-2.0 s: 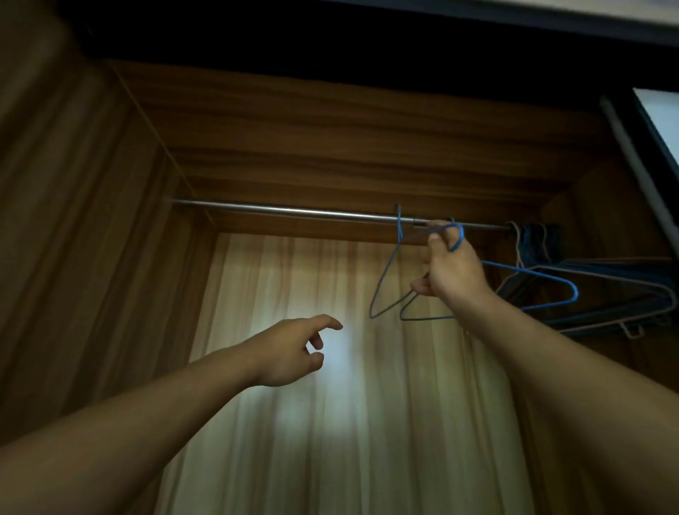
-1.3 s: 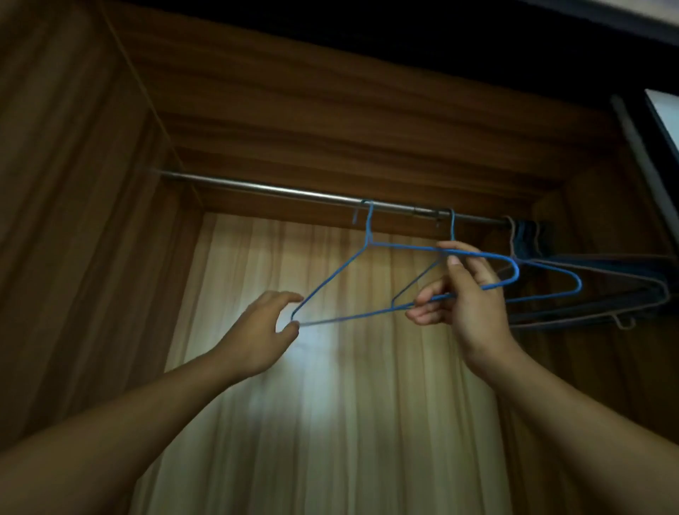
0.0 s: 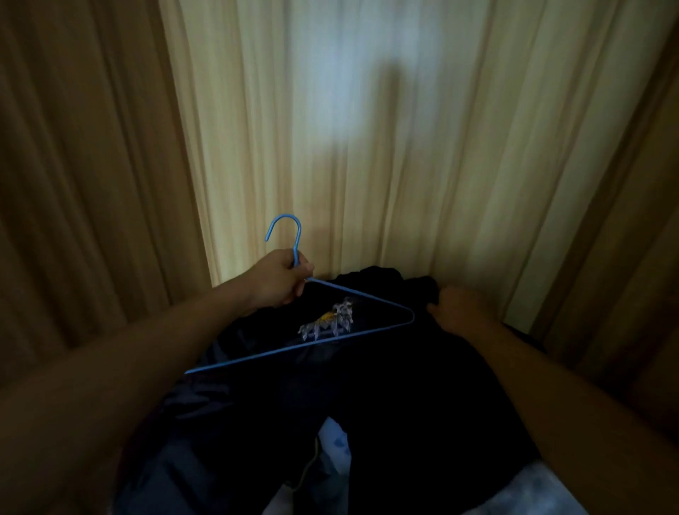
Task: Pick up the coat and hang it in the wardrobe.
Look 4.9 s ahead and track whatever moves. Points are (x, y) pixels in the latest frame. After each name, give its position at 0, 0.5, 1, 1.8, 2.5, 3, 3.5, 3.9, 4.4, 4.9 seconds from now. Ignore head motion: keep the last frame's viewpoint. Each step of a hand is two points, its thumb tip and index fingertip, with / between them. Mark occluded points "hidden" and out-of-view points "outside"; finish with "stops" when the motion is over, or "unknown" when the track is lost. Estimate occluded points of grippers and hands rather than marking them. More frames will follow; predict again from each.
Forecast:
blue wire hanger: (302, 303) (315, 266) (292, 271) (329, 309) (331, 307) (357, 274) (333, 186) (343, 136) outside outside
maroon coat: (329, 398) (358, 363) (350, 381) (333, 396) (334, 387) (305, 372) (322, 326) (317, 269) (189, 31) outside
left hand: (310, 262)/(306, 276) (332, 219)/(331, 228) (306, 225)/(308, 236) (338, 263)/(337, 273) (253, 342)/(246, 299) (230, 252)/(219, 263) (255, 209)/(265, 185) (258, 161)/(231, 144) outside outside
right hand: (428, 302)/(442, 311) (385, 214)/(401, 223) (412, 264)/(407, 264) (346, 287)/(360, 295) (352, 288)/(364, 294) (374, 253)/(385, 266) (349, 166)/(371, 192) (359, 107)/(393, 147) outside outside

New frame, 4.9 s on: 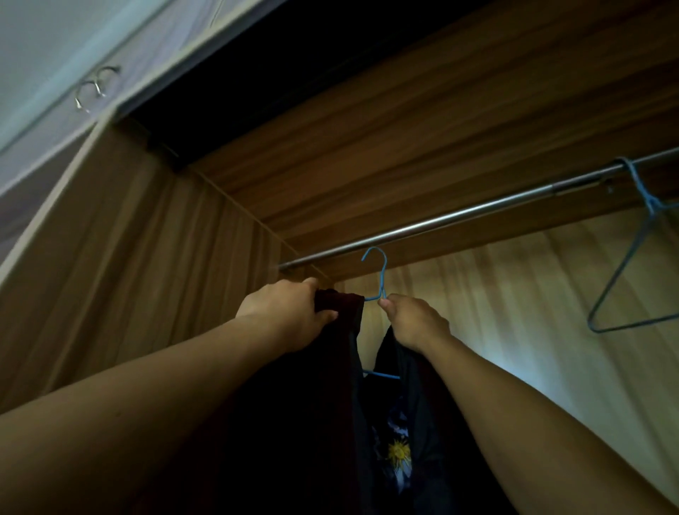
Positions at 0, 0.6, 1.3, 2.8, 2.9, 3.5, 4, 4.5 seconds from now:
blue wire hanger: (380, 313) (365, 279) (361, 308) (355, 285) stops
maroon coat: (345, 425) (326, 388) (325, 439) (313, 453) (310, 449) (304, 436) (297, 447) (292, 461)
left hand: (337, 306)/(316, 292) (330, 270)/(313, 259) (308, 328)/(288, 280) (295, 310)/(248, 283) (280, 308)/(248, 279) (357, 288)/(338, 269) (325, 350)/(324, 324) (352, 370)/(342, 309)
right hand: (383, 298)/(390, 321) (371, 264)/(375, 285) (397, 347)/(406, 323) (394, 366)/(408, 359) (410, 357)/(415, 351) (364, 293)/(366, 278) (375, 361)/(390, 329) (355, 368)/(376, 336)

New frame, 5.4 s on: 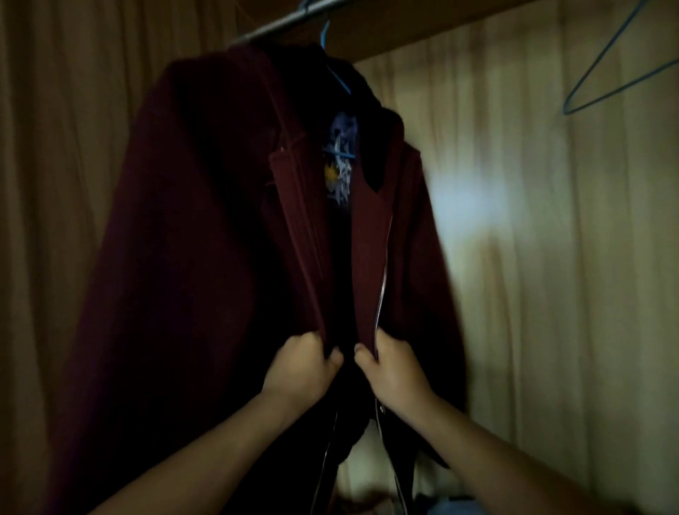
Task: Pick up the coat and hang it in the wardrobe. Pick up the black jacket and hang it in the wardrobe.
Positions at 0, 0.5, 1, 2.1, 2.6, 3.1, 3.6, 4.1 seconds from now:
maroon coat: (271, 297) (292, 305) (306, 327) hidden hidden hidden hidden hidden
left hand: (338, 346)/(333, 346) (368, 424)/(342, 448) outside unknown
right hand: (356, 344)/(358, 343) (377, 417)/(392, 415) outside unknown

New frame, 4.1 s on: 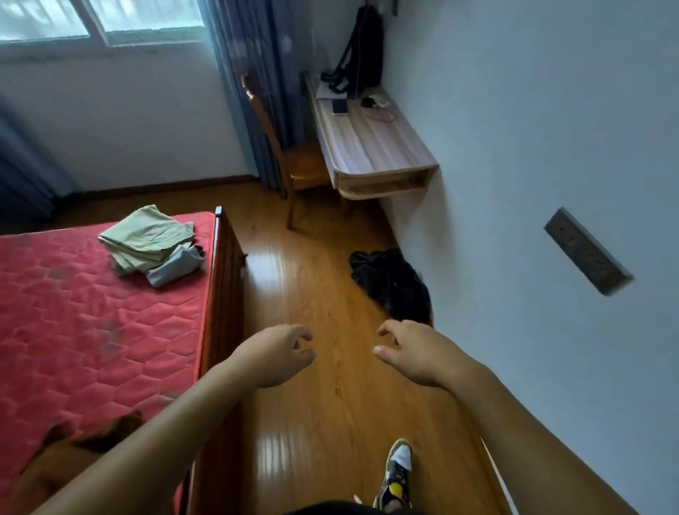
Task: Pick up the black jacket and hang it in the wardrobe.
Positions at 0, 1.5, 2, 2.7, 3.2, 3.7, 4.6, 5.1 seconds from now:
left hand: (316, 351)/(312, 337) (206, 115)/(201, 122) (171, 90)/(166, 96) (88, 71)/(84, 79) (38, 59)/(33, 67) outside outside outside
right hand: (373, 345)/(378, 327) (226, 103)/(226, 105) (190, 73)/(190, 77) (104, 57)/(103, 61) (51, 54)/(47, 61) outside outside outside

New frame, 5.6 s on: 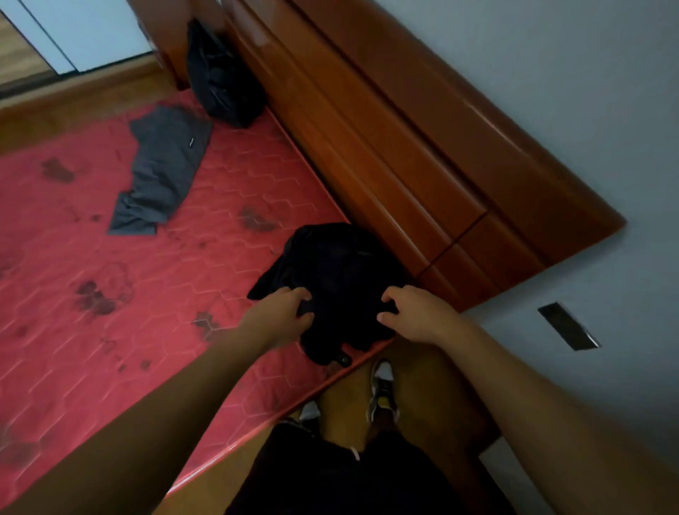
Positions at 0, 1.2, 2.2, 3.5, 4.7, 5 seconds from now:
black jacket: (337, 287) (327, 285) (235, 243) (139, 282) (12, 323) (29, 349)
left hand: (311, 315)/(307, 296) (304, 304)/(306, 290) (179, 215)/(183, 200) outside outside outside
right hand: (377, 313)/(384, 296) (350, 287)/(350, 284) (244, 205)/(243, 208) outside outside outside

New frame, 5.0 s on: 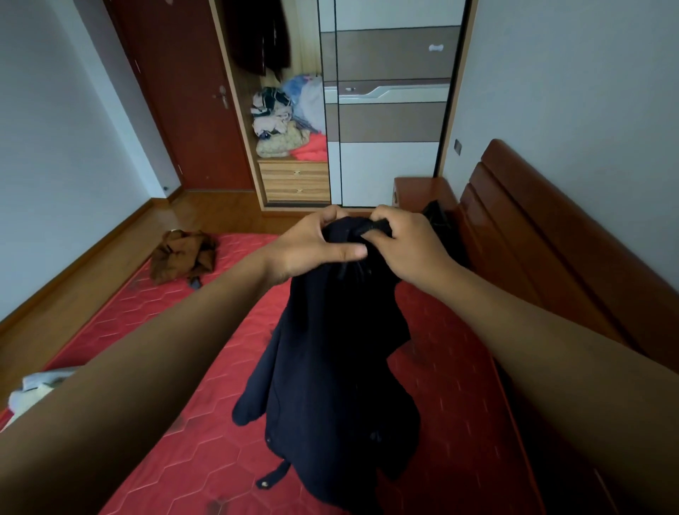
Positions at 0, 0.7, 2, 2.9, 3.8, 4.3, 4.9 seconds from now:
black jacket: (339, 356) (371, 338) (264, 359) (256, 330) (270, 322) (277, 325) (284, 353)
left hand: (363, 252)/(351, 236) (349, 258)/(368, 235) (178, 244)/(199, 219) (98, 255)/(119, 231) (133, 242)/(119, 252) (127, 283)/(155, 256) (162, 333)/(162, 318)
right hand: (363, 229)/(370, 234) (358, 239)/(379, 203) (293, 314)/(287, 311) (382, 236)/(372, 228) (373, 231)/(369, 227) (355, 218)/(330, 204) (344, 250)/(322, 243)

